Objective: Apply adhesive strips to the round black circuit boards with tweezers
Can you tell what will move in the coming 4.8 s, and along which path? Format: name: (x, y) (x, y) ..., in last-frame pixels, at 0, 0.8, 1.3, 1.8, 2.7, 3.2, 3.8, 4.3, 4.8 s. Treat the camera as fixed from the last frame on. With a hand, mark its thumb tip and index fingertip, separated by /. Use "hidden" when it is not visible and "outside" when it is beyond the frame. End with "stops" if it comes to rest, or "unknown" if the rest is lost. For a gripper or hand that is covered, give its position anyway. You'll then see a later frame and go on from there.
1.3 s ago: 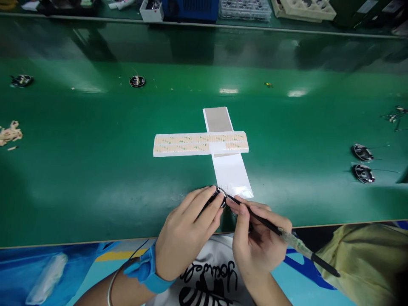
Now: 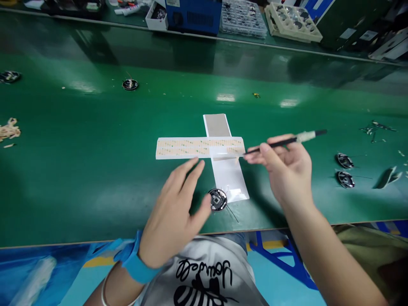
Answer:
black tweezers with taped handle: (284, 142) (271, 200) (271, 201) (271, 201) (338, 184) (369, 173) (283, 157) (273, 140) (269, 147)
round black circuit board: (217, 200) (219, 198) (219, 198) (219, 197) (205, 79) (197, 84) stops
round black circuit board: (346, 179) (346, 179) (346, 179) (346, 179) (346, 179) (344, 179) (229, 222) stops
left hand: (207, 194)/(207, 164) (220, 208)/(218, 199) (220, 208)/(222, 199) (219, 207)/(216, 198) (208, 88)/(201, 78) (216, 172)/(215, 148) (224, 192)/(232, 173) (241, 186)/(237, 179) (241, 185)/(240, 170)
right hand: (257, 148)/(267, 145) (241, 197)/(247, 196) (239, 199)/(246, 196) (239, 198)/(247, 196) (324, 179)/(314, 174) (334, 176)/(345, 179) (266, 165)/(252, 178) (251, 147)/(255, 146) (248, 153)/(253, 152)

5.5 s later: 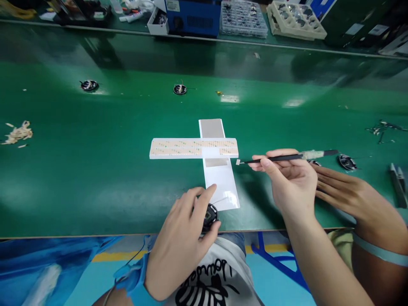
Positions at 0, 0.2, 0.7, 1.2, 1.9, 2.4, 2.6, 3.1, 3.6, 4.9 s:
black tweezers with taped handle: (288, 157) (286, 177) (277, 232) (270, 241) (267, 246) (259, 257) (256, 259) (254, 259) (258, 253) (241, 128)
round black circuit board: (207, 217) (207, 209) (208, 208) (209, 207) stops
small grey adhesive strip: (238, 162) (236, 175) (220, 203) hidden hidden hidden hidden hidden hidden hidden
left hand: (212, 219)/(214, 187) (205, 219)/(210, 187) (213, 212)/(220, 213) (206, 208)/(213, 214) (206, 209)/(212, 214) (208, 210)/(213, 215) (209, 211)/(215, 214) (210, 218)/(214, 215) (212, 218)/(216, 213) (197, 179)/(197, 157)
right hand: (262, 158)/(267, 156) (259, 177)/(263, 175) (240, 216)/(252, 217) (234, 220)/(244, 222) (231, 221)/(242, 223) (226, 224)/(239, 226) (227, 225)/(238, 228) (227, 225)/(237, 230) (229, 222)/(240, 225) (221, 137)/(234, 132)

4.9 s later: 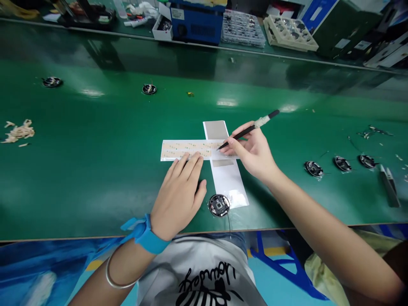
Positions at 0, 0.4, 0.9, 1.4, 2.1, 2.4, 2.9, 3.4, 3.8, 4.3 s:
black tweezers with taped handle: (248, 130) (257, 135) (257, 135) (277, 218) (275, 220) (272, 220) (272, 219) (274, 221) (390, 211) (335, 166)
round black circuit board: (219, 205) (219, 205) (219, 205) (219, 205) (219, 204) (219, 204) (220, 203) (221, 203) (229, 139) (202, 92)
left hand: (204, 179)/(202, 157) (203, 180)/(203, 159) (202, 180)/(205, 161) (215, 217)/(223, 193) (218, 212)/(220, 195) (219, 212)/(223, 207) (218, 213)/(225, 204) (216, 211)/(217, 202) (222, 146)/(218, 133) (208, 100)/(200, 86)
right hand: (229, 138)/(240, 134) (239, 140)/(247, 138) (241, 137)/(249, 135) (243, 209)/(251, 209) (240, 209)/(249, 209) (239, 210)/(247, 209) (239, 210)/(248, 209) (239, 211)/(248, 211) (340, 193)/(332, 187) (305, 172)/(314, 171)

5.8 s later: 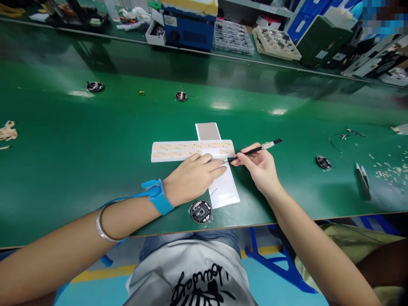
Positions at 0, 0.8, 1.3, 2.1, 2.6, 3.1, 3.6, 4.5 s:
black tweezers with taped handle: (256, 150) (262, 199) (256, 201) (255, 199) (256, 201) (266, 195) (263, 197) (258, 225)
round black circuit board: (200, 212) (199, 211) (202, 210) (202, 210) (202, 211) (201, 206) (201, 202) (207, 202)
small grey adhesive strip: hidden (215, 206) (211, 206) (213, 206) (213, 206) (227, 188) (219, 193) hidden
left hand: (214, 176)/(225, 169) (205, 202)/(208, 201) (202, 199)/(203, 209) (205, 199)/(206, 208) (205, 200)/(206, 205) (204, 218)/(208, 194) (208, 211)/(216, 198) (202, 204)/(208, 207)
right hand: (237, 153)/(243, 153) (241, 199)/(247, 197) (233, 202)/(238, 201) (231, 200)/(237, 200) (231, 201)/(238, 201) (250, 194)/(253, 192) (241, 193)/(246, 193) (226, 212)/(237, 211)

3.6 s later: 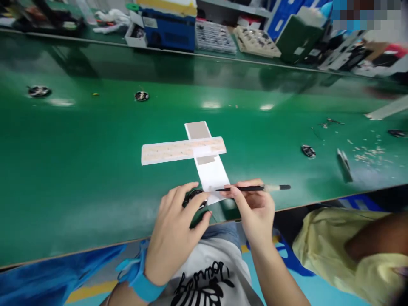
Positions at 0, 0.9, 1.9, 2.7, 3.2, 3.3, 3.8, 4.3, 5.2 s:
black tweezers with taped handle: (252, 188) (250, 215) (249, 212) (249, 212) (249, 210) (249, 211) (249, 218) (249, 222) (254, 225)
left hand: (202, 208)/(209, 194) (196, 202)/(202, 204) (196, 200)/(202, 203) (195, 198)/(201, 202) (196, 198)/(201, 201) (195, 198)/(201, 202) (199, 206)/(204, 201) (199, 211)/(203, 202) (200, 210)/(204, 200)
right hand: (231, 186)/(237, 186) (220, 206)/(229, 204) (220, 204)/(227, 203) (220, 204)/(227, 203) (219, 203)/(227, 202) (220, 204)/(227, 202) (218, 209)/(226, 206) (217, 211)/(224, 207) (221, 207)/(232, 206)

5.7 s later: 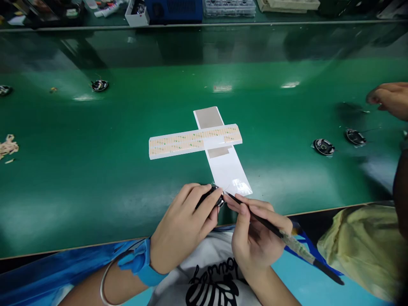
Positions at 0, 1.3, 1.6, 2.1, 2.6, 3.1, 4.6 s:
black tweezers with taped handle: (284, 236) (256, 115) (259, 114) (255, 115) (260, 113) (257, 115) (274, 199)
left hand: (215, 206)/(222, 191) (192, 179)/(195, 155) (191, 179)/(194, 155) (189, 179)/(193, 155) (189, 180)/(193, 155) (219, 165)/(225, 146) (216, 205)/(216, 183)
right hand: (239, 210)/(254, 210) (235, 121)/(245, 118) (242, 120)/(249, 118) (234, 122)/(244, 120) (241, 122)/(249, 118) (237, 124)/(244, 121) (241, 196)/(247, 195)

